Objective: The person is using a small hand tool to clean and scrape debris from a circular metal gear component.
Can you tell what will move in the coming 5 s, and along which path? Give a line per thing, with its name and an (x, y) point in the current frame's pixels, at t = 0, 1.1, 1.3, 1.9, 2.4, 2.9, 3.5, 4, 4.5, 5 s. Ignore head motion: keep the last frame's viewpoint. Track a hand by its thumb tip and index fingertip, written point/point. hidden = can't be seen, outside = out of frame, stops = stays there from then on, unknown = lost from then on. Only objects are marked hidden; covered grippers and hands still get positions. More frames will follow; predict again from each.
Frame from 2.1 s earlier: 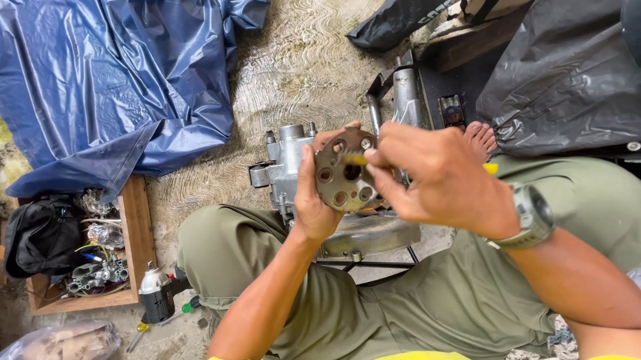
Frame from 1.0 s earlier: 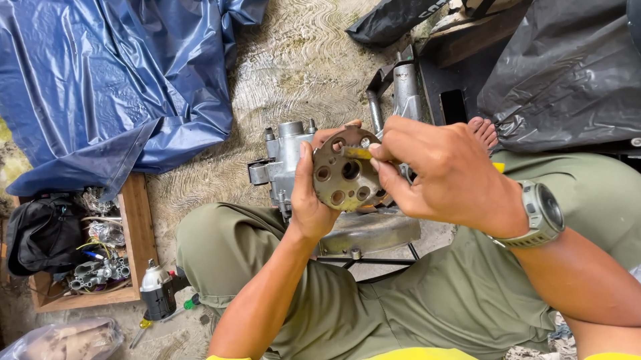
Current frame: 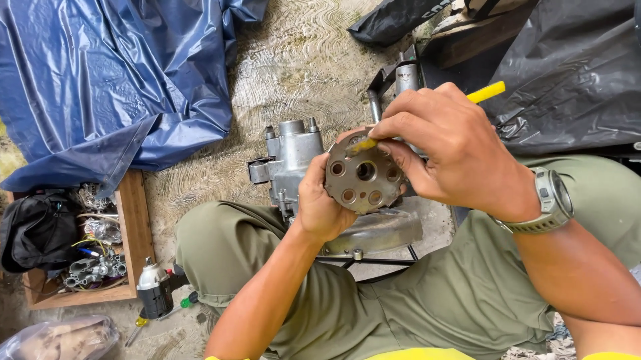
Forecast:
round metal plate with holes: (364, 173) (367, 187) (368, 187) (367, 188) (369, 188) (371, 191) stops
small yellow-handled brush: (367, 144) (359, 158) (367, 152) (370, 150) (374, 154) (364, 164) (363, 168) (364, 173) (374, 158) (367, 166)
left hand: (333, 152)/(366, 130) (353, 156)/(382, 143) (352, 159)/(383, 145) (351, 159)/(381, 145) (352, 157)/(384, 145) (361, 166)/(387, 150) stops
right hand: (388, 146)/(379, 134) (379, 156)/(379, 157) (388, 149)/(390, 149) (389, 152)/(392, 152) (396, 150)/(395, 150) (389, 162)/(384, 159) (382, 162)/(398, 168) (380, 165)/(396, 171) (390, 158)/(400, 163) (391, 160)/(394, 163)

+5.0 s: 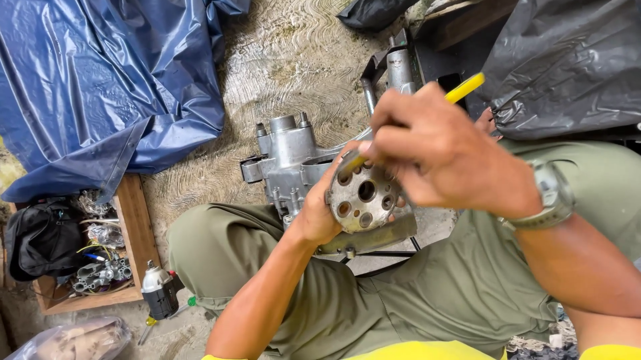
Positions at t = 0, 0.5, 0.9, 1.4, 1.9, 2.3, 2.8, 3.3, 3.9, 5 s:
round metal plate with holes: (364, 192) (364, 198) (365, 192) (359, 183) (351, 178) (345, 170) (350, 174) (352, 178) (344, 173) (336, 166)
small yellow-handled brush: (356, 163) (347, 184) (354, 172) (376, 138) (376, 126) (367, 147) (364, 153) (358, 159) (362, 157) (364, 172)
left hand: (347, 162)/(380, 145) (350, 162)/(381, 156) (354, 164)/(381, 155) (338, 153)/(381, 143) (328, 148)/(375, 135) (321, 146)/(359, 124) (323, 148)/(362, 129) (333, 155)/(368, 140) (327, 147)/(364, 143) (279, 136)/(352, 121)
right hand: (381, 156)/(383, 159) (374, 171)/(366, 174) (374, 170)/(370, 166) (402, 141)/(395, 132) (398, 133)/(397, 122) (389, 152)/(387, 143) (388, 158)/(386, 151) (386, 161)/(381, 156) (388, 162)/(385, 155) (387, 170)/(383, 166)

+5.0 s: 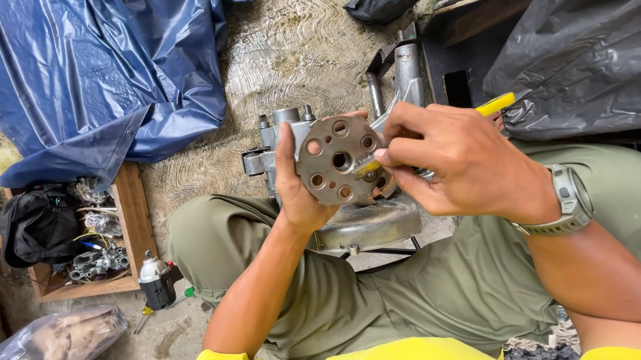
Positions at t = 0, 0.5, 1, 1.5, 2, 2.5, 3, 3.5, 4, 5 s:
round metal plate with holes: (340, 160) (336, 159) (320, 158) (323, 158) (325, 160) (327, 160) (326, 163) (331, 161) (321, 153) (348, 165)
small yellow-handled brush: (370, 167) (349, 171) (340, 172) (344, 162) (344, 169) (346, 162) (343, 181) (349, 166) (388, 118) (364, 169)
left hand: (283, 128)/(358, 113) (295, 145)/(341, 107) (288, 164)/(313, 107) (293, 165)/(312, 108) (309, 172)/(319, 113) (313, 176)/(322, 116) (324, 193)/(321, 128) (332, 190)/(326, 124) (267, 147)/(316, 97) (303, 142)/(361, 116)
right hand: (393, 165)/(390, 161) (376, 177)/(372, 165) (367, 180)/(365, 172) (369, 179)/(364, 167) (367, 183)/(367, 176) (369, 180)/(368, 170) (365, 193)/(363, 188) (375, 184)/(371, 173) (400, 136)/(405, 117) (384, 165)/(393, 161)

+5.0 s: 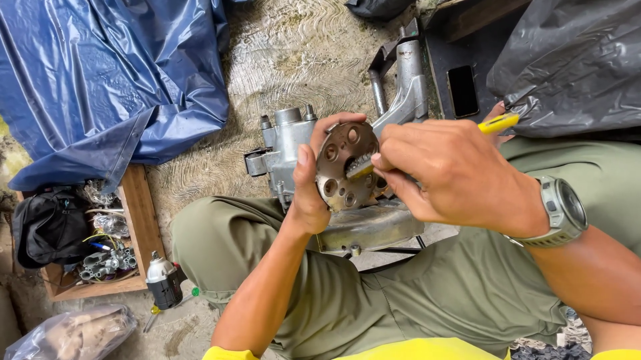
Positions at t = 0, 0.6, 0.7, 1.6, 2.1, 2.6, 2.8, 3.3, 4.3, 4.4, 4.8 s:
round metal plate with holes: (347, 166) (349, 169) (347, 165) (347, 163) (345, 149) (336, 153) (327, 150) (325, 150) (329, 158) stops
small yellow-handled brush: (364, 170) (362, 171) (365, 163) (366, 155) (375, 147) (367, 162) (359, 167) (353, 167) (349, 170) (349, 160) (350, 168)
left hand: (300, 144)/(360, 116) (309, 137)/(367, 127) (309, 150)/(358, 119) (325, 159)/(354, 114) (337, 156)/(350, 109) (341, 176)/(341, 113) (332, 177)/(328, 114) (325, 177)/(322, 117) (336, 191)/(331, 131) (338, 180)/(338, 121) (338, 188)/(338, 126)
right hand: (384, 165)/(393, 162) (389, 159)/(380, 154) (386, 157)/(381, 147) (386, 150)/(392, 150) (384, 151)/(388, 145) (381, 177)/(377, 174) (371, 183)/(369, 177) (367, 183)/(368, 174) (367, 185)/(377, 187) (369, 183)/(379, 181) (367, 179)/(375, 183)

